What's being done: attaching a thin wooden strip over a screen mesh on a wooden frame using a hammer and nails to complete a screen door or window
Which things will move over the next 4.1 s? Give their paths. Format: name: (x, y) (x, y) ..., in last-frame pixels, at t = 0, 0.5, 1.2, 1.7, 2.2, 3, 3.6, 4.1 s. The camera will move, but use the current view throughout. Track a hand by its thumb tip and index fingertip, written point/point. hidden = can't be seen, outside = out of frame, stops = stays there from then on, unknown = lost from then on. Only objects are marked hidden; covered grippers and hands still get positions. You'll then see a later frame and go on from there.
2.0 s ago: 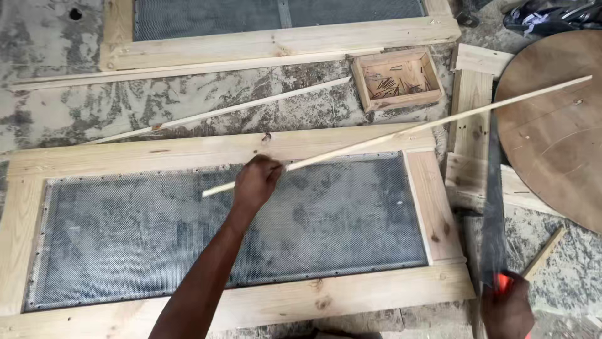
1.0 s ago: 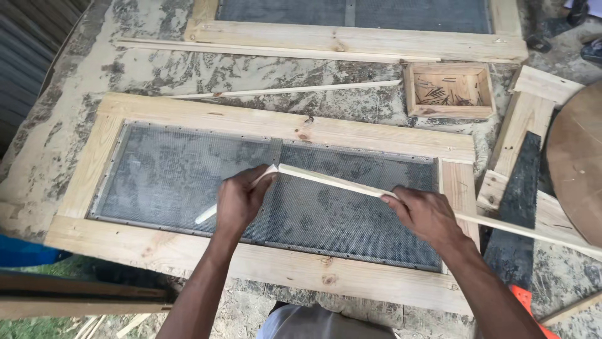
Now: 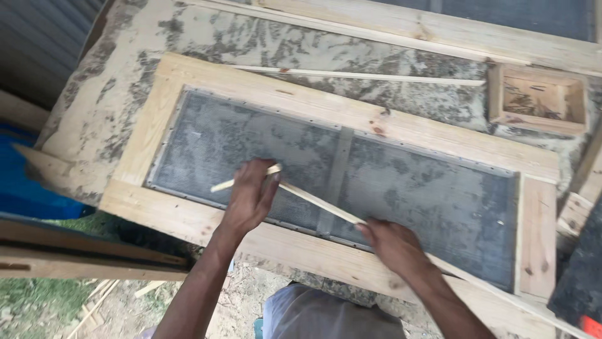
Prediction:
long thin wooden strip: (428, 257) (345, 224) (355, 226) (350, 228) (327, 230) (321, 236) (299, 230) (314, 236)
short wooden strip offcut: (245, 179) (325, 165) (405, 77) (410, 95) stops
left hand: (276, 176)/(277, 167) (346, 212)/(350, 198) (333, 210)/(336, 192) (263, 197)/(261, 187) (202, 196)/(202, 183) (184, 198)/(186, 194) (294, 220)/(299, 215) (348, 244)/(350, 240)
right hand: (358, 227)/(362, 233) (329, 210)/(337, 174) (451, 118)/(475, 100) (400, 251)/(393, 238) (393, 257)/(389, 246) (373, 259)/(366, 247) (369, 253)/(365, 243) (424, 255)/(421, 249)

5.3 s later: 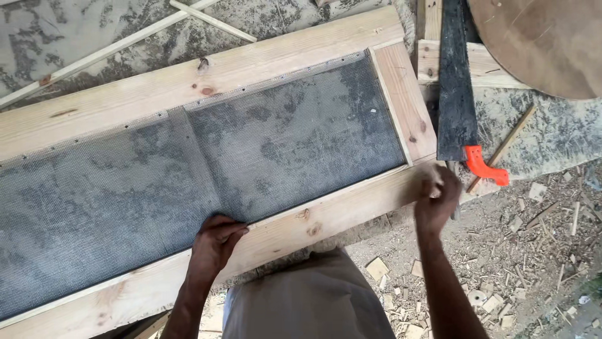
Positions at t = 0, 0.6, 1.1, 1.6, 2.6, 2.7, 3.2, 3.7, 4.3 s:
long thin wooden strip: (196, 250) (213, 242) (214, 242) (207, 244) (204, 245) (208, 243) (209, 242) stops
hammer with wooden handle: (451, 171) (453, 170) (460, 158) (422, 212) (432, 213) (439, 211) (430, 212) (405, 226) (290, 256)
left hand: (245, 231)/(246, 226) (290, 215)/(290, 212) (298, 207)/(296, 206) (299, 207)/(297, 207) (296, 206)/(293, 211) (297, 208)/(294, 211) (296, 207)/(294, 210) (296, 205)/(293, 208) (191, 237)/(191, 229)
right hand: (429, 175)/(435, 165) (446, 192)/(450, 191) (468, 180)/(462, 191) (418, 259)/(422, 252) (435, 245)/(442, 219) (443, 246)/(453, 219) (431, 252)/(445, 222) (403, 271)/(416, 248) (320, 288)/(308, 262)

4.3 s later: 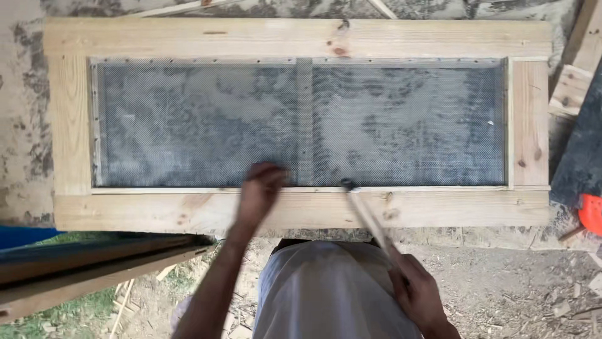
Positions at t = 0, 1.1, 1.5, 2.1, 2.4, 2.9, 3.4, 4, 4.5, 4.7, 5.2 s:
long thin wooden strip: (301, 189) (294, 190) (288, 191) (288, 194) (286, 192) (254, 198) (253, 196) (269, 195) (270, 194) (271, 195) (286, 191)
hammer with wooden handle: (374, 229) (302, 215) (289, 207) (205, 222) (199, 217) (177, 219) (164, 213) (234, 220) (221, 225) (229, 228) (321, 221)
left hand: (284, 179)/(287, 173) (224, 188)/(224, 187) (222, 191)/(221, 190) (122, 196)/(124, 191) (130, 193)/(130, 186) (98, 194)/(104, 189) (101, 193)/(104, 188) (99, 191)/(106, 188) (99, 192)/(105, 188) (100, 192)/(107, 190) (172, 191)/(175, 192)
right hand: (392, 270)/(388, 242) (322, 256)/(318, 233) (315, 244)/(305, 218) (244, 250)/(224, 230) (237, 242)/(211, 221) (212, 250)/(189, 228) (199, 246)/(178, 221) (248, 258)/(243, 234) (243, 259)/(234, 245) (258, 261)/(245, 238) (330, 265)/(335, 236)

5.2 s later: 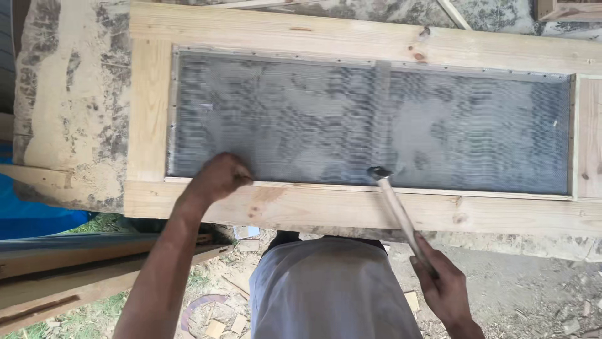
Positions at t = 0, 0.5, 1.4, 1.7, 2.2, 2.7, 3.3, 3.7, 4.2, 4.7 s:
long thin wooden strip: (372, 188) (359, 192) (419, 189) (424, 186) (467, 184) (531, 172) stops
hammer with wooden handle: (403, 219) (475, 238) (516, 231) (589, 239) outside outside (601, 159) (597, 161) outside outside
left hand: (251, 182)/(252, 184) (279, 190)/(277, 187) (432, 189)/(429, 188) (495, 197)/(493, 194) (524, 193)/(520, 196) (530, 162)/(518, 164) outside (542, 13)/(549, 6) outside (592, 122)/outside
right hand: (414, 263)/(418, 235) (497, 278)/(495, 251) (527, 273)/(537, 246) (585, 279)/outside outside outside (588, 182)/(585, 182) (588, 181)/(586, 184) (598, 178)/(593, 178) (595, 180)/(592, 175)

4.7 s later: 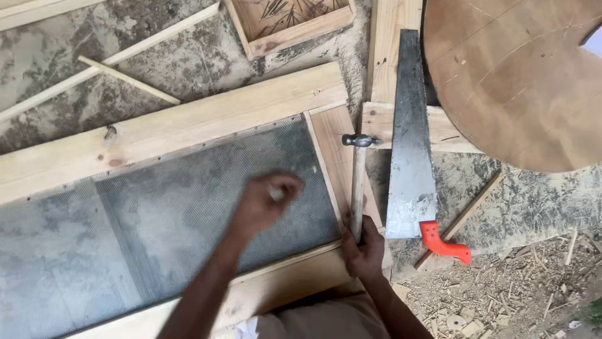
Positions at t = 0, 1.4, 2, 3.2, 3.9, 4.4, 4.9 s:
long thin wooden strip: (155, 311) outside outside (135, 338) (133, 336) outside outside
hammer with wooden handle: (357, 193) (391, 266) (391, 269) (339, 211) (348, 204) (341, 215) (347, 207)
small bunch of nails: (295, 187) (329, 247) (325, 246) (329, 242) (279, 268) (267, 274) (264, 273)
left hand: (298, 190)/(303, 190) (333, 246)/(327, 237) (332, 242)/(317, 236) (330, 238)/(331, 229) (284, 266)/(287, 262) (271, 273)/(271, 272) (267, 270)/(269, 267)
right hand: (347, 229)/(347, 222) (412, 299)/(402, 262) (416, 312)/(402, 269) (339, 245)/(356, 233) (351, 241)/(359, 218) (332, 261)/(327, 254) (327, 250)/(320, 246)

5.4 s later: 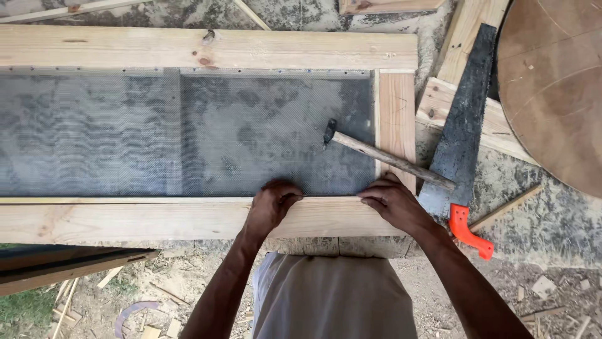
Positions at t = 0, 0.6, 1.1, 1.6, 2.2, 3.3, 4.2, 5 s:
small bunch of nails: (299, 195) (298, 197) (302, 200) (299, 199) (303, 199) (303, 197) (307, 193) (364, 191)
left hand: (300, 197)/(302, 194) (300, 198)/(303, 195) (299, 201)/(303, 199) (299, 201)/(300, 198) (300, 201)/(301, 197) (300, 200)/(304, 194) (303, 195)/(307, 189) (360, 188)/(366, 175)
right hand: (364, 200)/(358, 196) (394, 194)/(385, 180) (378, 202)/(371, 191) (360, 201)/(357, 195) (360, 202)/(359, 200) (365, 201)/(358, 196) (360, 201)/(358, 197) (375, 202)/(377, 189)

